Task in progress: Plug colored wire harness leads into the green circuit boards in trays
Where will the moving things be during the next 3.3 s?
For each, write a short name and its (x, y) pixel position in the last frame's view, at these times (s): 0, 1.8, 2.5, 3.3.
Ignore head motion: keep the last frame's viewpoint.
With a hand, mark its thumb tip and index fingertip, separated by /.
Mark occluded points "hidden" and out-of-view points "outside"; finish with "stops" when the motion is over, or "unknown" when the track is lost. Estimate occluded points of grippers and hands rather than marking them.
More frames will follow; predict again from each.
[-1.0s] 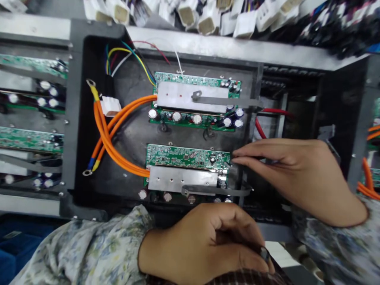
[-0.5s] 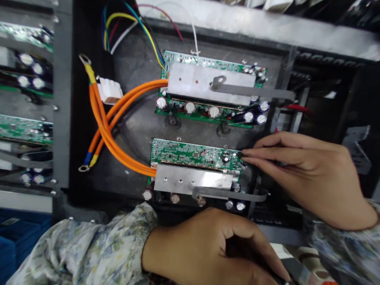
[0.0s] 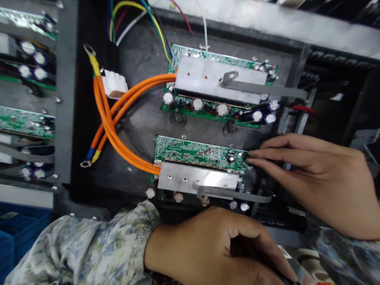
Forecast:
small black capacitor: (246, 157) (281, 170) (242, 159) (241, 160)
right hand: (253, 158)/(249, 156) (284, 179)/(275, 177) (254, 162)/(246, 155) (255, 164)/(245, 158)

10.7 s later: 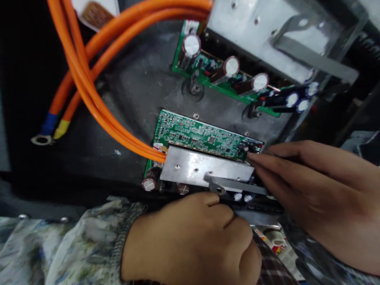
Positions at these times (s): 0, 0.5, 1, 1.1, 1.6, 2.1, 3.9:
left hand: (249, 243)/(227, 251) (249, 248)/(231, 243) (251, 249)/(228, 248) (251, 248)/(226, 247) (251, 248)/(225, 251) (249, 250)/(226, 259) (240, 237)/(224, 244)

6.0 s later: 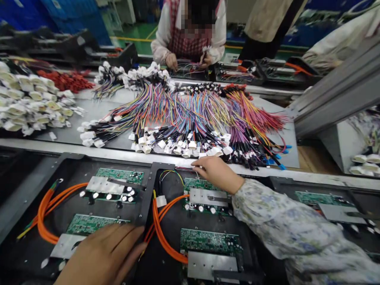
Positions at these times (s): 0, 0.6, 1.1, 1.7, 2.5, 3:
left hand: (141, 247)/(144, 235) (168, 198)/(170, 196) (166, 197)/(171, 196) (166, 199)/(171, 197) (170, 209)/(177, 208) (189, 141)/(183, 135)
right hand: (191, 170)/(192, 165) (183, 184)/(185, 185) (185, 184)/(187, 184) (185, 184)/(186, 185) (219, 186)/(221, 180) (248, 178)/(246, 174)

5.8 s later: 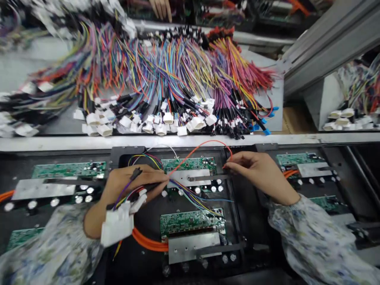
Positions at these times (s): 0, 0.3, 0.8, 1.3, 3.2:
multicolored wire harness with white connectors: (138, 192) (135, 173) (134, 179) (135, 170) (131, 173)
left hand: (163, 183)/(169, 181) (159, 164)/(165, 147) (159, 168)/(166, 163) (158, 164)/(164, 157) (152, 157)/(159, 145)
right hand: (224, 161)/(226, 165) (217, 165)/(220, 168) (215, 166)/(218, 167) (191, 174)/(189, 164) (201, 157)/(206, 158)

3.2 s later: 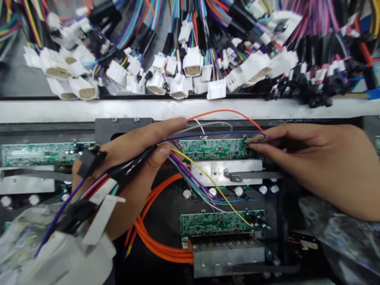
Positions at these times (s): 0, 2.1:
left hand: (164, 141)/(179, 117) (170, 143)/(189, 135)

